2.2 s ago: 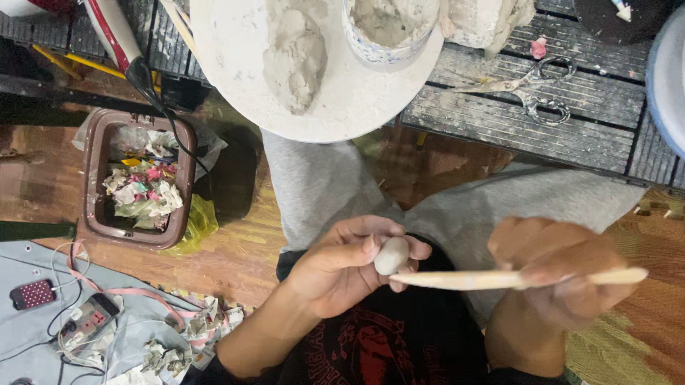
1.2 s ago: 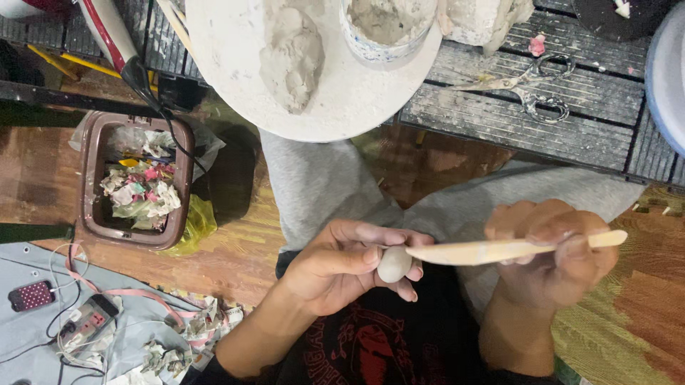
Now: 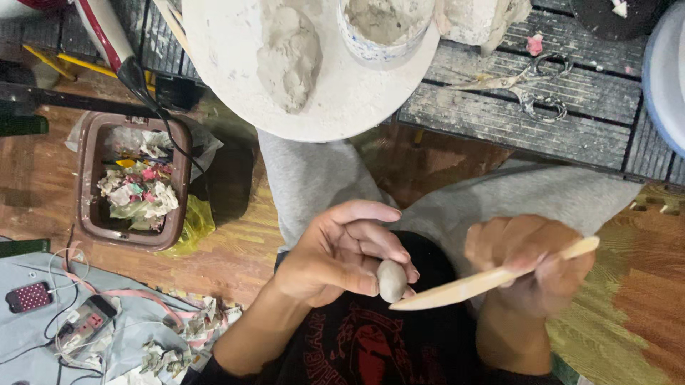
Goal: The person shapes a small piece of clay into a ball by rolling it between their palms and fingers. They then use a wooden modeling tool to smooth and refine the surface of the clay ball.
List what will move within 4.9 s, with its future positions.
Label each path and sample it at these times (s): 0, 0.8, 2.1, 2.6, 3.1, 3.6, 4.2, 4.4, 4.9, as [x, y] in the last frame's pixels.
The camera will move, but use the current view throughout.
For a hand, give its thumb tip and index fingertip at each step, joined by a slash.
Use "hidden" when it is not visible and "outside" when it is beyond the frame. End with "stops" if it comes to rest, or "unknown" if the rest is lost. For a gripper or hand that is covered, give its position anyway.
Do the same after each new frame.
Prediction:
small grey clay ball: [392, 280] [393, 305] [395, 317] [395, 303] [393, 253] [395, 256] [407, 280] stops
flat wooden modeling knife: [495, 278] [510, 272] [491, 261] [510, 291] [457, 138] [367, 93] stops
left hand: [370, 286]/[394, 215] [372, 315]/[400, 244] [373, 316]/[413, 226] [375, 313]/[411, 220] [391, 275]/[401, 242] [393, 271]/[393, 239] [407, 303]/[405, 270] [408, 300]/[406, 267] [396, 323]/[398, 282]
right hand: [561, 255]/[522, 262] [575, 263]/[538, 271] [550, 234]/[515, 242] [565, 273]/[529, 280] [486, 144]/[474, 134] [388, 130]/[419, 94] [427, 309]/[419, 280] [428, 304]/[420, 277] [427, 322]/[438, 268]

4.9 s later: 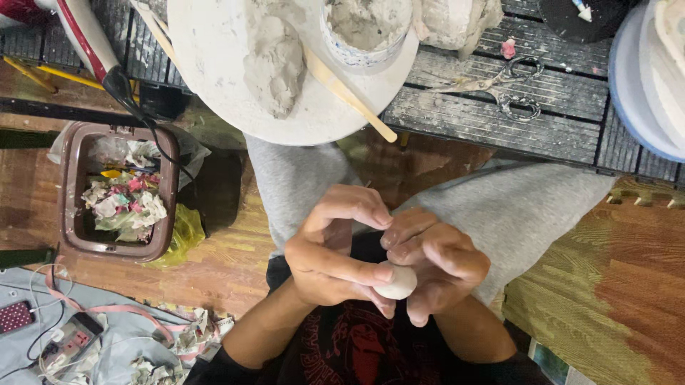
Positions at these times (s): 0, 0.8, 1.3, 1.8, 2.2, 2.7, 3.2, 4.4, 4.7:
small grey clay ball: [396, 281] [395, 280] [384, 286] [384, 282] [385, 280] [395, 234] [415, 235] [425, 238] [427, 239]
left hand: [387, 322]/[387, 282] [382, 323]/[395, 266] [374, 321]/[392, 266] [376, 307]/[391, 264] [378, 311]/[398, 258] [386, 259]/[400, 211] [401, 249]/[431, 220] [415, 250]/[419, 208] [427, 272]/[419, 212]
right hand: [416, 320]/[425, 266] [416, 299]/[417, 264] [417, 303]/[415, 240] [402, 311]/[400, 243] [401, 298]/[401, 242] [414, 260]/[398, 199] [402, 252]/[430, 227] [417, 280]/[442, 223] [440, 258]/[417, 217]

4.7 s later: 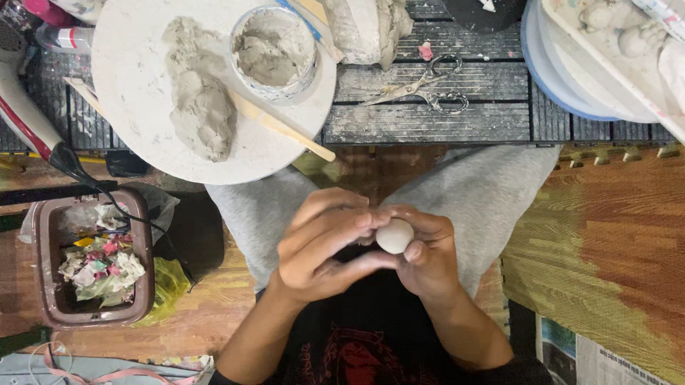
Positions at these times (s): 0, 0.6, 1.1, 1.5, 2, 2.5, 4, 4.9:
small grey clay ball: [394, 235] [339, 234] [316, 239] [246, 195] [238, 178] [228, 156] [276, 199] [274, 216]
left hand: [399, 267]/[374, 211] [352, 263]/[342, 211] [322, 259]/[313, 222] [253, 208]/[253, 174] [287, 193]/[281, 176] [252, 153]/[251, 144] [252, 183]/[281, 179] [272, 209]/[283, 197]
right hand: [412, 251]/[384, 216] [357, 247]/[328, 182] [332, 239]/[304, 192] [303, 188]/[292, 141] [278, 214]/[243, 184] [256, 174]/[213, 133] [280, 105]/[248, 101] [274, 98]/[252, 75]

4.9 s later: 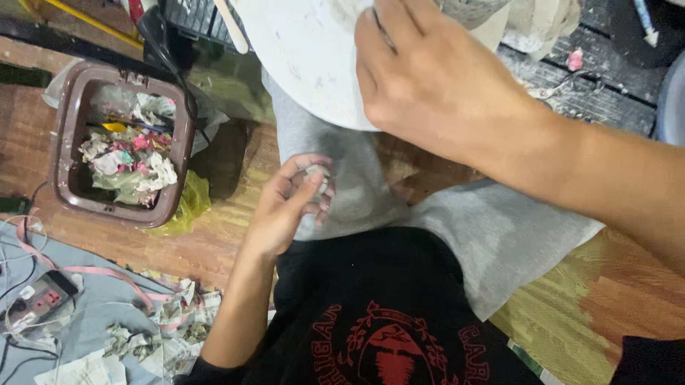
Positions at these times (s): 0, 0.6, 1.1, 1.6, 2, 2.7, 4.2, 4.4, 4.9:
small grey clay ball: [316, 180] [342, 125] [329, 111] [325, 117] [384, 168] [407, 219] hidden hidden hidden
left hand: [318, 173]/[329, 163] [368, 161]/[357, 99] [353, 131]/[337, 80] [350, 132]/[331, 84] [386, 212]/[371, 100] [409, 222]/[427, 169] [381, 137]/[379, 194] [365, 123]/[365, 174] [452, 191]/[466, 120]
right hand: [398, 66]/[388, 32] [393, 35]/[369, 5] [354, 60]/[335, 34] [332, 71]/[328, 47] [385, 192]/[387, 121] [393, 245]/[416, 194] [491, 184]/[460, 145] [456, 200]/[444, 155] [496, 256]/[504, 135]

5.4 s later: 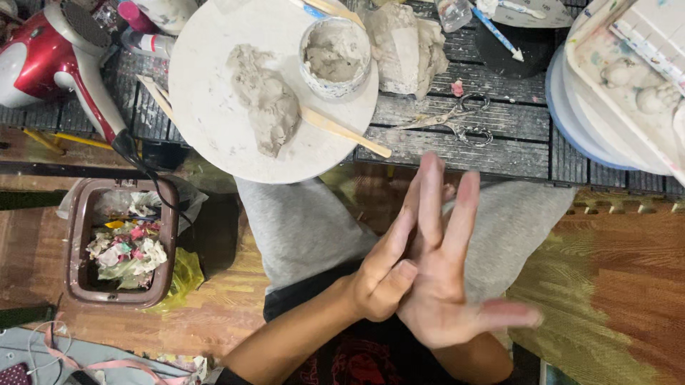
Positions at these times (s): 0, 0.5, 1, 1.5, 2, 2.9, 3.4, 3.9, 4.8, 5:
small grey clay ball: hidden hidden hidden hidden [379, 223] [381, 221] [390, 230] [392, 219] [433, 148] [426, 160]
left hand: [410, 266]/[408, 201] [382, 252]/[369, 170] [383, 267]/[400, 164] [390, 236]/[386, 185] [371, 203]/[374, 154] [367, 187]/[387, 160] [381, 225]/[398, 216] [380, 222]/[404, 216] [339, 201]/[358, 177] [346, 204]/[365, 188]
right hand: [549, 317]/[463, 174] [408, 361]/[407, 213] [476, 353]/[423, 199] [473, 329]/[456, 163] [499, 216]/[430, 140] [375, 229]/[381, 208] [380, 260]/[378, 204] [386, 234]/[384, 208] [404, 169]/[407, 137] [456, 97]/[427, 164]

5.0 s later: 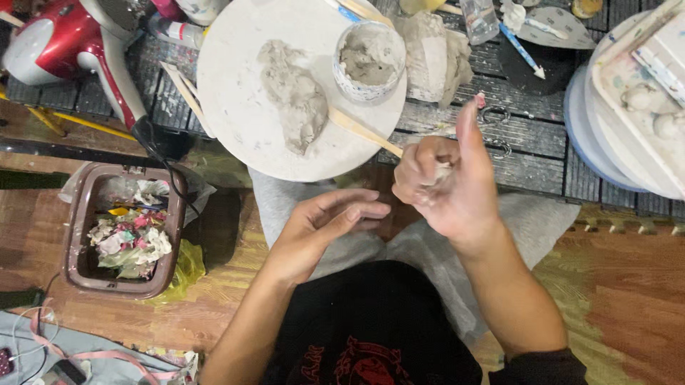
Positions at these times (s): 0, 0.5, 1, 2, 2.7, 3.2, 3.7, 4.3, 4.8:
small grey clay ball: [440, 171] [428, 168] [424, 193] [416, 241] [384, 253] [442, 226] hidden hidden hidden
left hand: [356, 208]/[374, 193] [356, 187]/[374, 167] [357, 167]/[363, 218] [402, 217]/[435, 207] [384, 257]/[394, 229] [361, 223]/[368, 195] [348, 191]/[399, 183] [358, 173]/[418, 144] [362, 182]/[429, 143]
right hand: [474, 111]/[441, 175] [483, 129]/[439, 170] [504, 235]/[439, 195] [393, 267]/[411, 220] [366, 279]/[375, 234] [452, 209]/[447, 222] [405, 232]/[388, 220] [357, 337]/[349, 251] [367, 339]/[411, 223]

